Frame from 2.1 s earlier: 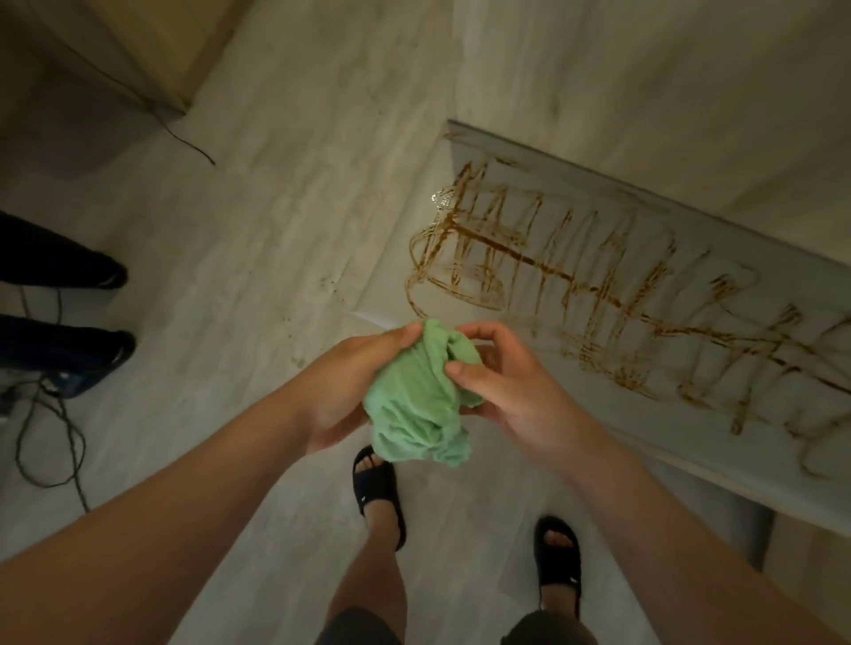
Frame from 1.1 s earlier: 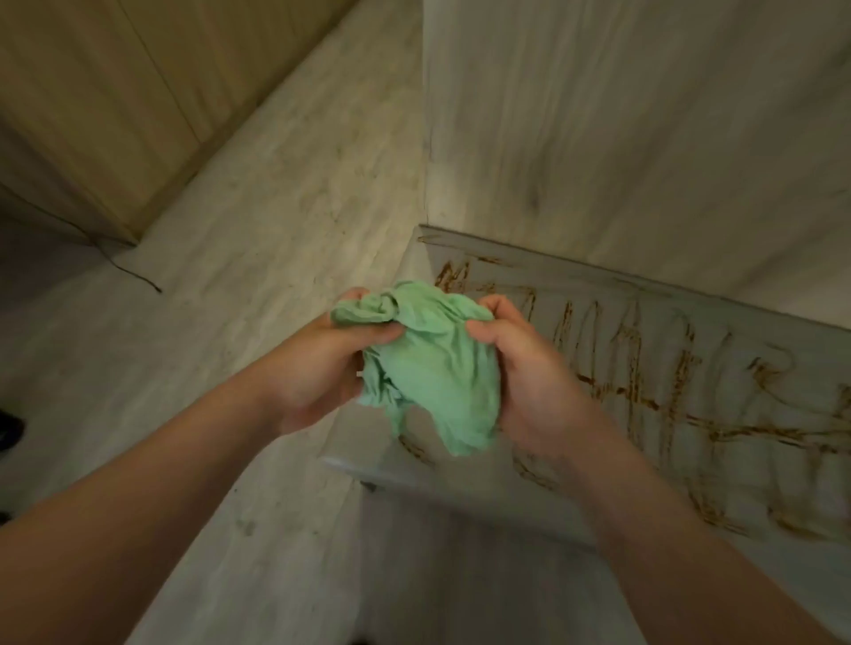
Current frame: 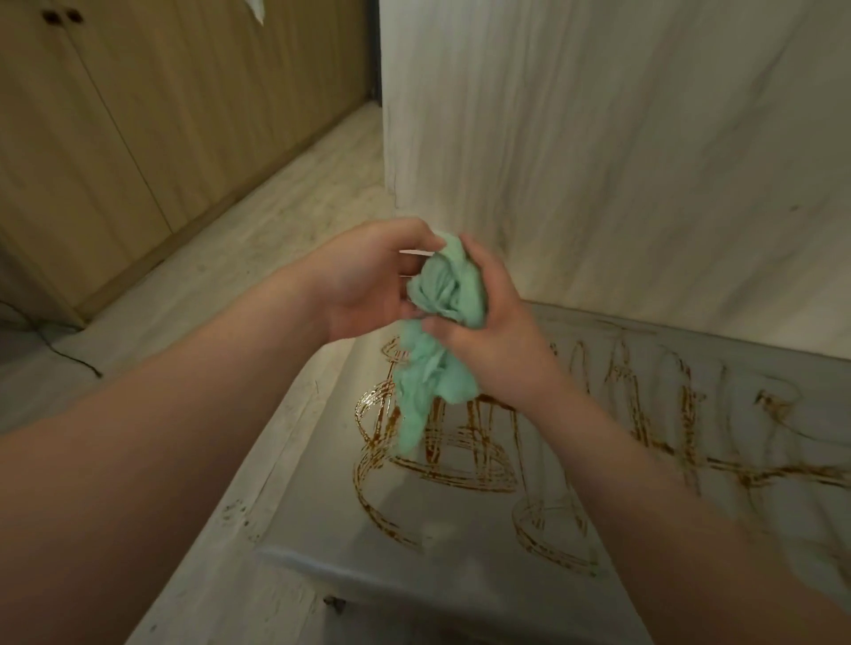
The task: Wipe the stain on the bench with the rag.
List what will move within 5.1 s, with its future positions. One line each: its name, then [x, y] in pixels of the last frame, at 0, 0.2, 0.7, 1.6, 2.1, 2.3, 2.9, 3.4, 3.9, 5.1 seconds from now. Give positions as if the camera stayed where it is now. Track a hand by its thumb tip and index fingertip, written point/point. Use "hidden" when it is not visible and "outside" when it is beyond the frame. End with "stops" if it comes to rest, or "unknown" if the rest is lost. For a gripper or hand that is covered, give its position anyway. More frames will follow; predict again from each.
light green rag: [436, 332] [457, 290] [392, 294] [398, 348] [422, 330] [409, 283] [404, 296] [407, 330] [404, 373] [416, 531]
left hand: [436, 255]/[458, 264] [402, 272]/[420, 227] [361, 332]/[360, 329] [368, 347]/[360, 331] [398, 332]/[413, 319] [381, 286]/[396, 279] [376, 299]/[385, 305] [378, 334]/[385, 336] [372, 374]/[377, 380] [397, 558]/[398, 562]
right hand: [419, 321]/[454, 235] [478, 278]/[480, 248] [395, 291]/[389, 270] [401, 352]/[401, 355] [433, 331]/[412, 308] [422, 288]/[406, 262] [423, 303]/[416, 295] [426, 339]/[409, 330] [424, 381]/[410, 380] [457, 524]/[445, 546]

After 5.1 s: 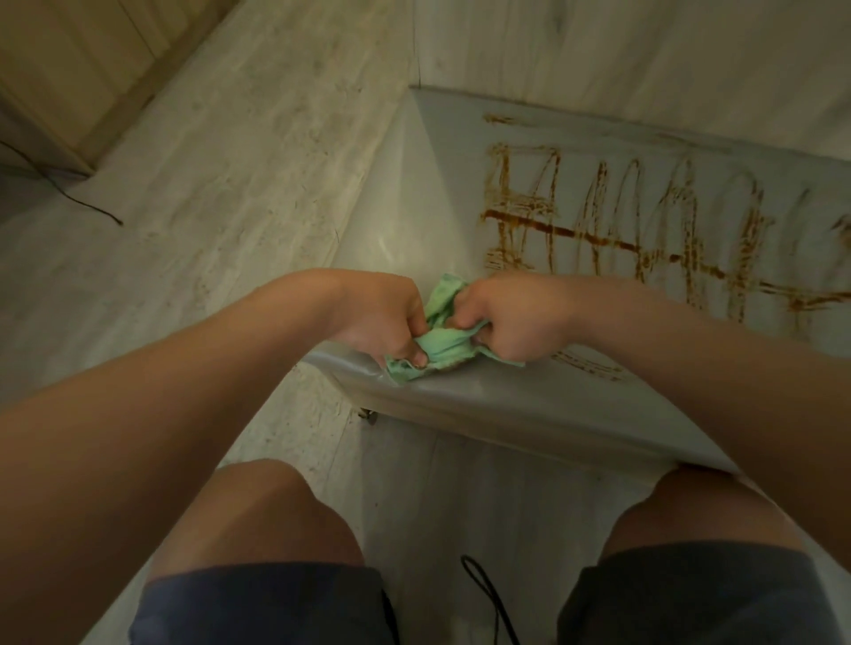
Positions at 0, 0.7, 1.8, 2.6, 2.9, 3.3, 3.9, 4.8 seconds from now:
light green rag: [444, 338] [539, 298] [546, 269] [543, 223] [550, 232] [583, 229] [522, 341] [477, 219]
left hand: [426, 359]/[427, 362] [498, 251]/[502, 272] [462, 233]/[489, 229] [588, 71]/[588, 91] [538, 122]/[442, 108] [554, 160]/[562, 169] [508, 354]/[503, 288] [479, 173]/[477, 133]
right hand: [485, 334]/[472, 353] [583, 272]/[565, 285] [613, 217]/[604, 191] [565, 198]/[564, 186] [631, 124]/[621, 146] [680, 55]/[656, 88] [514, 367]/[524, 290] [485, 197]/[499, 150]

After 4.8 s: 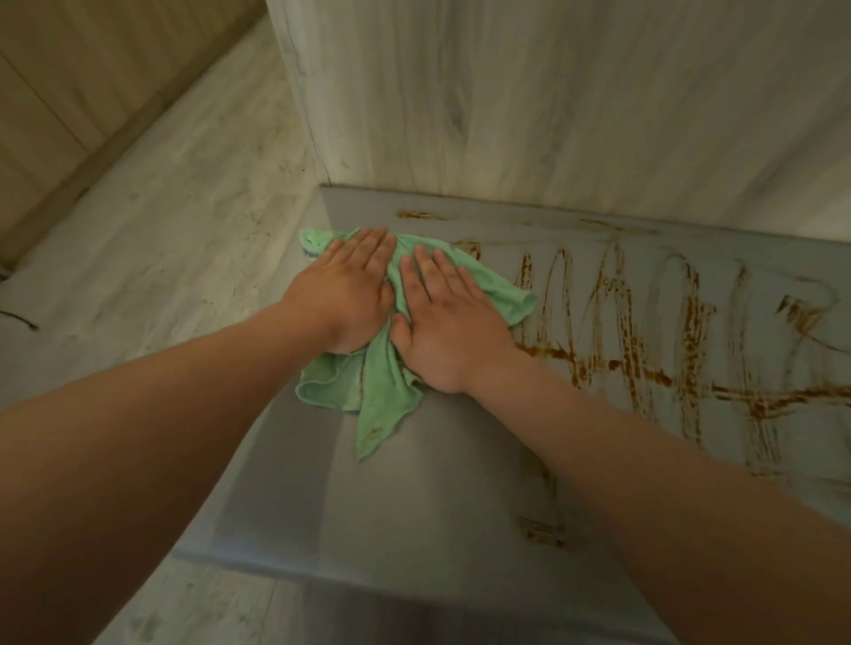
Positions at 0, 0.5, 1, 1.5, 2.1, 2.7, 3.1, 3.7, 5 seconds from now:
light green rag: [394, 326] [385, 271] [355, 251] [437, 251] [490, 282] [520, 383] [522, 469] [556, 553] [466, 323]
left hand: [390, 277]/[387, 232] [360, 206]/[362, 191] [315, 222]/[306, 209] [401, 241]/[363, 202] [420, 252]/[388, 222] [444, 298]/[419, 263] [514, 489]/[521, 361] [544, 587]/[508, 515] [366, 278]/[365, 265]
right hand: [395, 307]/[408, 252] [384, 264]/[396, 210] [328, 233]/[339, 197] [436, 232]/[449, 197] [488, 280]/[510, 237] [498, 401]/[520, 330] [508, 499]/[517, 395] [551, 590]/[541, 494] [456, 326]/[471, 269]

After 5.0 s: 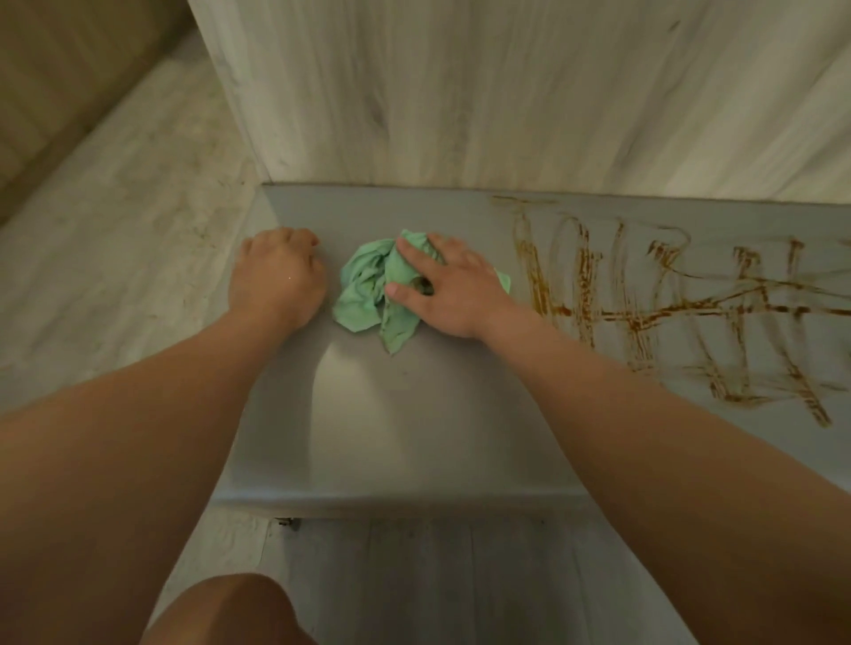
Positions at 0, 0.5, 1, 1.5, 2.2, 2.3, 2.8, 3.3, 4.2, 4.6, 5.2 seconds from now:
light green rag: [399, 286] [353, 424] [375, 267] [340, 404] [348, 305] [334, 327] [294, 223] [267, 224] [226, 408] [346, 457] [504, 424]
left hand: [308, 257]/[307, 250] [303, 269]/[303, 240] [302, 266]/[306, 237] [308, 266]/[302, 239] [305, 265]/[307, 239] [308, 271]/[311, 244] [239, 277]/[212, 291] [237, 281]/[216, 294] [193, 433]/[195, 417] [334, 503]/[307, 464] [493, 274]/[474, 268]
right hand: [390, 287]/[398, 242] [366, 424]/[340, 391] [383, 268]/[368, 233] [354, 443]/[324, 401] [336, 321]/[342, 267] [326, 345]/[330, 290] [291, 223]/[307, 190] [265, 222]/[263, 192] [228, 419]/[203, 383] [354, 486]/[326, 442] [539, 422]/[523, 385]

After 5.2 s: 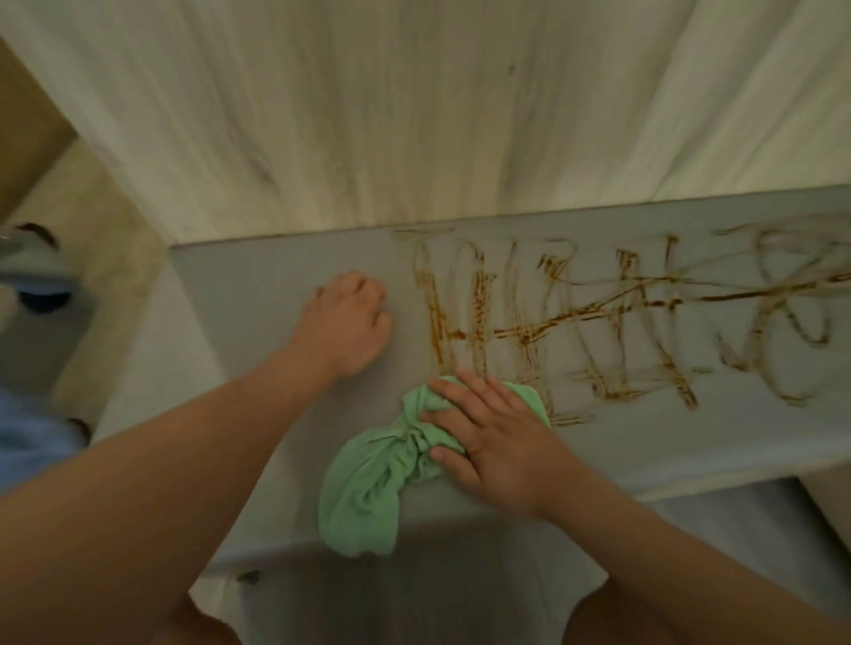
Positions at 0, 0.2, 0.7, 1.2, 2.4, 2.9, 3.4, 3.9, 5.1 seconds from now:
light green rag: [406, 452] [413, 410] [409, 300] [388, 262] [467, 252] [510, 246] [514, 321] [583, 370] [440, 329]
left hand: [386, 310]/[378, 302] [366, 289]/[355, 266] [355, 289]/[351, 269] [350, 282]/[345, 273] [351, 287]/[344, 273] [352, 288]/[342, 271] [351, 285]/[343, 270] [406, 293]/[392, 270] [380, 279]/[378, 270]
right hand: [434, 447]/[426, 411] [430, 394]/[423, 345] [397, 282]/[405, 248] [371, 267]/[368, 241] [435, 239]/[448, 218] [472, 230]/[506, 213] [468, 309]/[495, 278] [547, 374]/[562, 327] [418, 338]/[411, 320]

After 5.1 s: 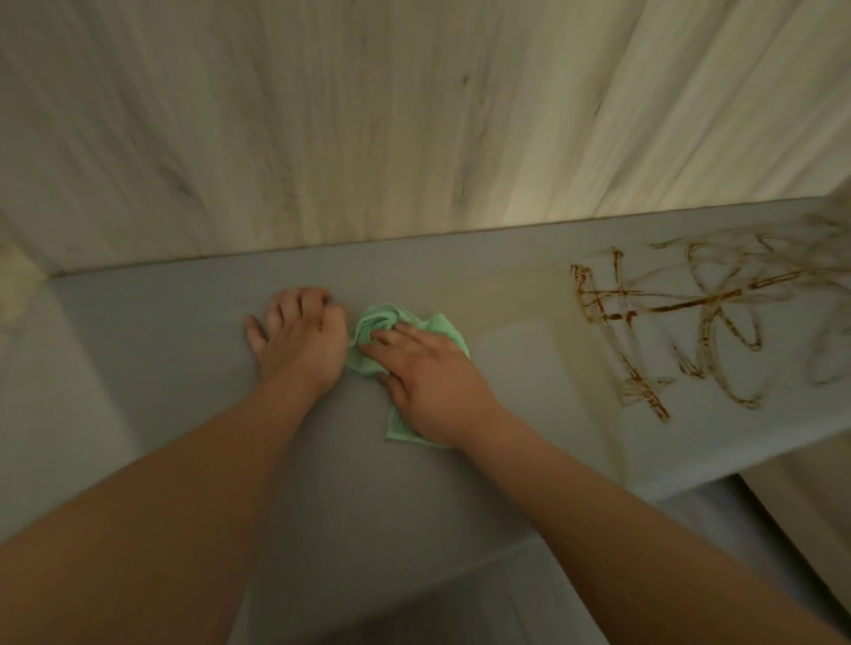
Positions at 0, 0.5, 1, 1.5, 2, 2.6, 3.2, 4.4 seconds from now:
light green rag: [406, 362] [512, 366] [658, 399] [673, 405] [655, 354] [658, 295] [582, 311] [660, 340]
left hand: [330, 307]/[326, 297] [360, 318]/[328, 294] [453, 377]/[422, 342] [449, 380]/[423, 347] [450, 369]/[422, 333] [575, 364]/[538, 337] [562, 363]/[526, 338] [562, 372]/[524, 345]
right hand: [382, 375]/[370, 354] [478, 363]/[478, 331] [623, 396]/[627, 357] [625, 396]/[647, 364] [618, 346]/[633, 314] [628, 291]/[630, 258] [568, 319]/[541, 292] [630, 349]/[619, 311]

